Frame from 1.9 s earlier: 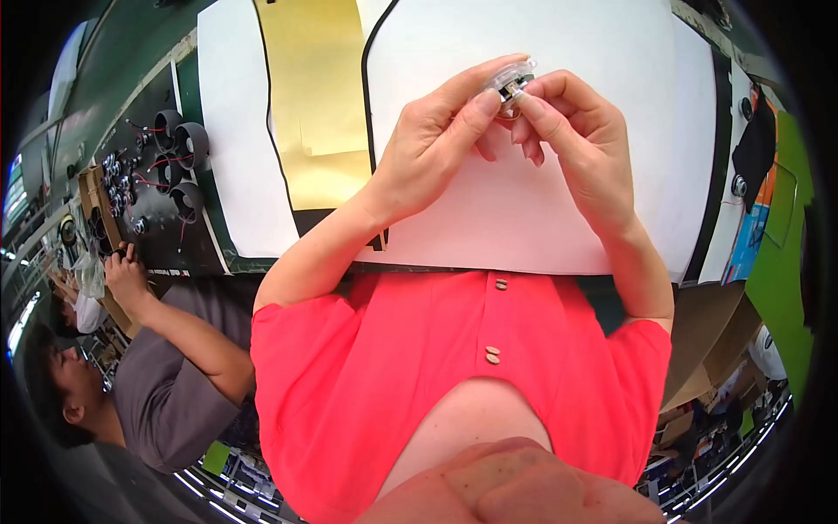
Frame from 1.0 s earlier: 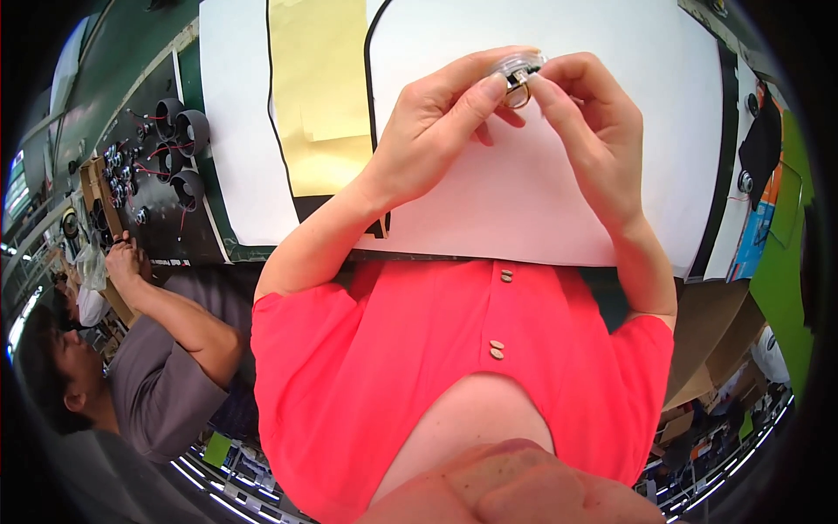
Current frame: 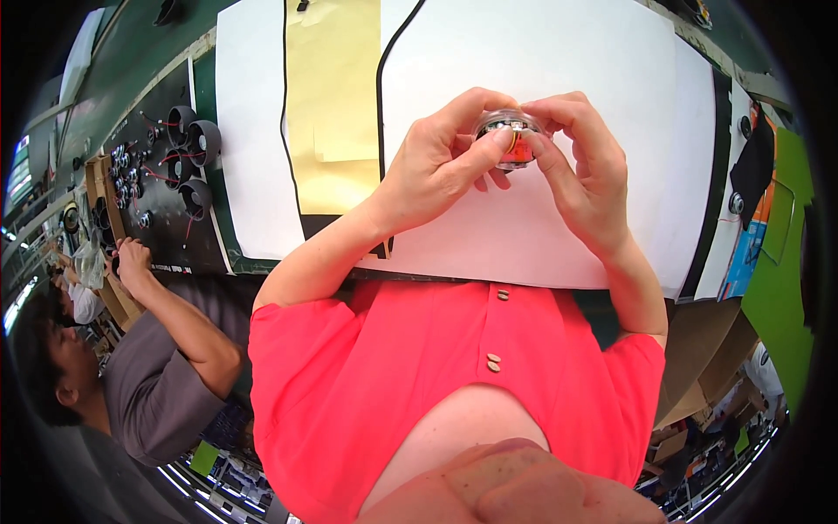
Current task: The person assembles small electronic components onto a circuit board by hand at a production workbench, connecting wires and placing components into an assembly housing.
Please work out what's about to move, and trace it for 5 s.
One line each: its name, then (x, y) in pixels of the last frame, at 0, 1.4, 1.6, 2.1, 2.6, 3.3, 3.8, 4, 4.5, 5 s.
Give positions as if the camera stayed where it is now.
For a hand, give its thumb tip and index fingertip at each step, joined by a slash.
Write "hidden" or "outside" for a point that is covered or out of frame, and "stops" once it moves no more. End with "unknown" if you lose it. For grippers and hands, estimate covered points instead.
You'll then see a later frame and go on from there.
round circuit board assembly with yellow battery: (509, 139) (516, 141) (515, 146) (508, 151) (510, 158) (512, 156) outside outside outside hidden
round circuit board assembly with yellow battery: hidden hidden hidden hidden hidden hidden outside outside outside (502, 73)
left hand: (507, 133)/(519, 117) (500, 141)/(522, 95) (506, 140)/(517, 99) (492, 132)/(509, 113) (495, 139)/(511, 118) (499, 141)/(517, 119) outside outside outside (496, 42)/(524, 52)
right hand: (529, 137)/(530, 114) (523, 126)/(521, 98) (517, 129)/(520, 99) (520, 131)/(509, 102) (521, 133)/(506, 107) (526, 140)/(510, 105) (532, 21)/outside outside outside (527, 108)/(537, 23)

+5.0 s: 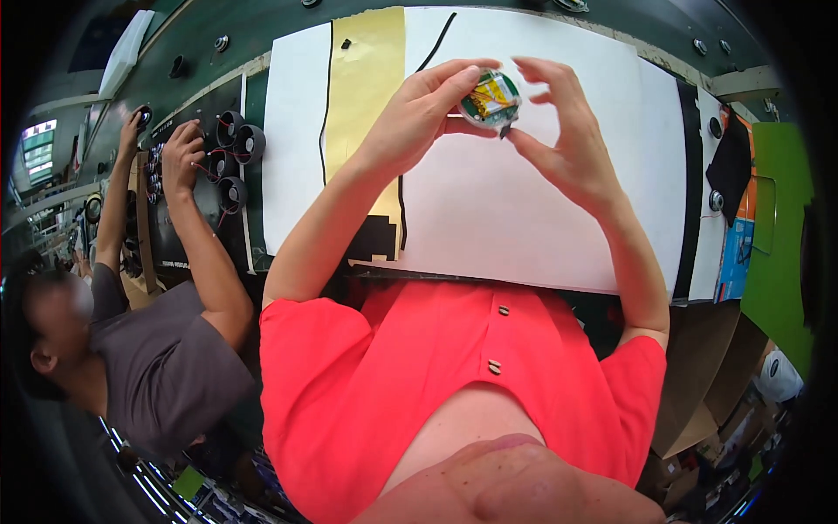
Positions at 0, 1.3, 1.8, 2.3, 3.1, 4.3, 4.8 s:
round circuit board assembly with yellow battery: (490, 98) (497, 113) (495, 114) (497, 117) (501, 120) (502, 134) (501, 139)
left hand: (485, 76)/(509, 85) (495, 126)/(499, 85) (495, 132)/(502, 90) (497, 134)/(503, 104) (500, 138)/(506, 103) (490, 126)/(508, 106) (493, 145)/(500, 108)
right hand: (513, 128)/(511, 59) (517, 122)/(512, 127) (513, 123)/(507, 129) (515, 129)/(510, 137) (515, 132)/(514, 142) (526, 126)/(524, 118) (507, 140)/(510, 120)

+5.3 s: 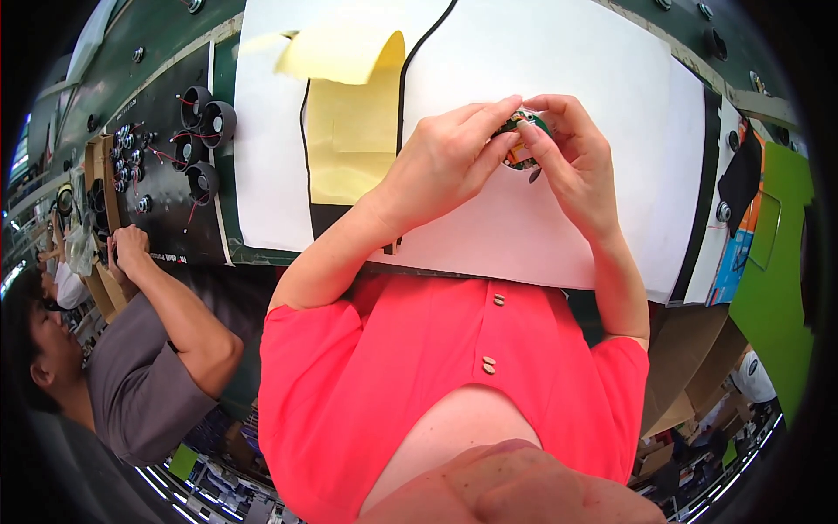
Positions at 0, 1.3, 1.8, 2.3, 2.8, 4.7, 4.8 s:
round circuit board assembly with yellow battery: (522, 140) (511, 155) outside outside outside hidden hidden
round circuit board assembly with yellow battery: hidden hidden hidden hidden outside (495, 92) (493, 90)
left hand: (507, 137)/(521, 100) (495, 136)/(518, 119) (371, 138)/(377, 124) (350, 212)/(347, 198) (358, 207)/(353, 203) (502, 95)/(517, 65) (495, 91)/(507, 55)
right hand: (524, 128)/(528, 109) (523, 135)/(522, 115) outside outside outside (517, 129)/(536, 77) (518, 131)/(535, 89)

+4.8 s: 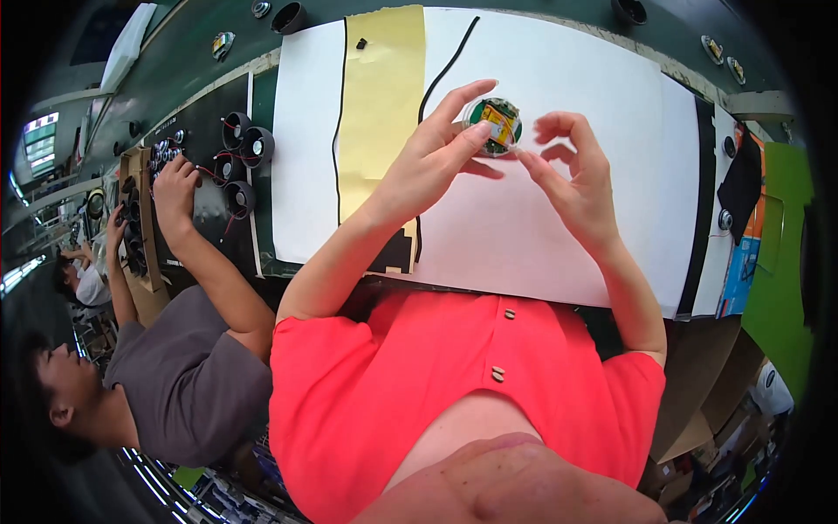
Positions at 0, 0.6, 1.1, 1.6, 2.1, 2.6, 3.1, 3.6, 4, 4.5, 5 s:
round circuit board assembly with yellow battery: (495, 126) (507, 148) (512, 163) (502, 150) (504, 152) (508, 142) (497, 149) (497, 148) (504, 143) stops
left hand: (495, 126)/(507, 94) (512, 151)/(517, 121) (522, 156)/(530, 148) (510, 139)/(517, 127) (520, 151)/(525, 137) (500, 136)/(513, 116) (511, 149)/(521, 136) (508, 144)/(518, 131) (504, 139)/(515, 120) (505, 141)/(519, 121) (512, 152)/(523, 127)
right hand: (519, 160)/(531, 123) (535, 147)/(530, 144) (542, 145)/(548, 127) (529, 148)/(530, 144) (536, 147)/(535, 142) (540, 145)/(530, 142) (523, 156)/(516, 159) (519, 158)/(511, 157) (526, 151)/(519, 156) stops

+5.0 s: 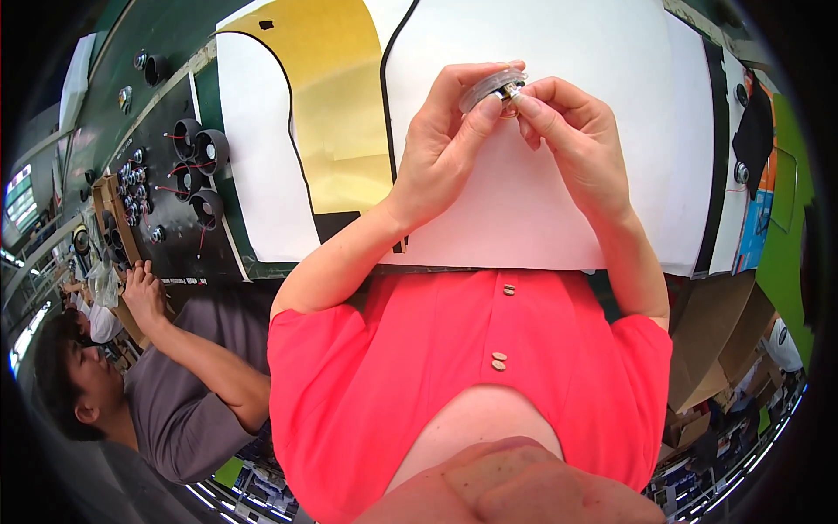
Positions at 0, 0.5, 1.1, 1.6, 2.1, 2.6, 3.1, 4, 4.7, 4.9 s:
round circuit board assembly with yellow battery: (494, 92) (495, 95) (514, 100) (515, 111) (506, 119) (511, 133) (499, 141) (453, 150) outside outside
left hand: (499, 103)/(509, 71) (499, 103)/(508, 68) (496, 97)/(508, 57) (502, 108)/(506, 71) (498, 101)/(508, 82) (506, 113)/(509, 97) (495, 109)/(505, 95) (486, 109)/(496, 89) (358, 212)/(352, 204) (361, 213)/(353, 208)
right hand: (523, 100)/(511, 110) (526, 100)/(514, 108) (535, 93)/(528, 70) (524, 94)/(519, 76) (527, 99)/(516, 84) (524, 107)/(515, 88) (522, 110)/(503, 90) (525, 88)/(500, 66) outside outside

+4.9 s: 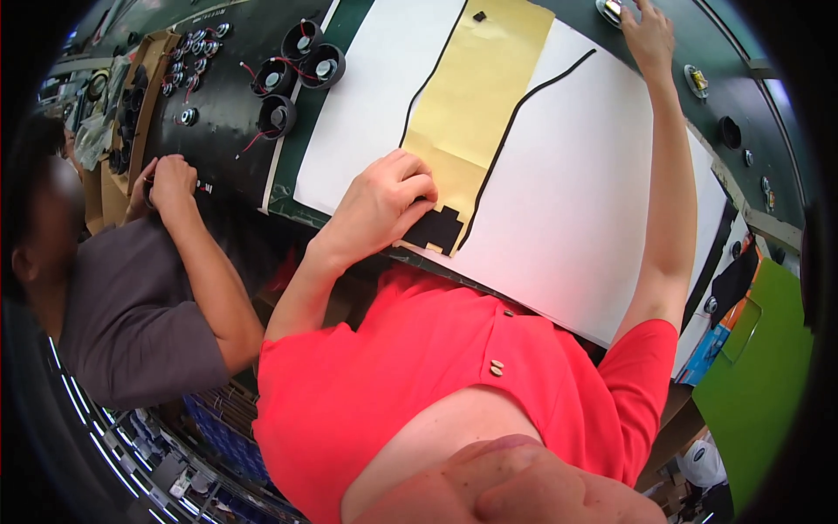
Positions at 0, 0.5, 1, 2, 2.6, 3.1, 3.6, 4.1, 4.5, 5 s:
round circuit board assembly with yellow battery: (662, 49) (650, 39) (656, 48) (597, 167) (601, 164) (605, 165) (605, 163) (621, 162) (603, 174) (600, 171)
small black adhesive pad: hidden (436, 17) outside hidden hidden hidden hidden hidden hidden hidden
left hand: (427, 205)/(426, 196) (427, 13)/(423, 14) outside (439, 212)/(439, 205) (462, 10)/(454, 10) outside outside outside (594, 166)/(603, 151) (583, 166)/(598, 141)
right hand: (629, 11)/(640, 5) (640, 35)/(659, 22) (640, 52)/(661, 37) (588, 184)/(614, 141) (588, 188)/(619, 143) (589, 192)/(623, 147) (588, 191)/(622, 145) (596, 189)/(640, 138) (590, 195)/(624, 165) (599, 185)/(607, 180)

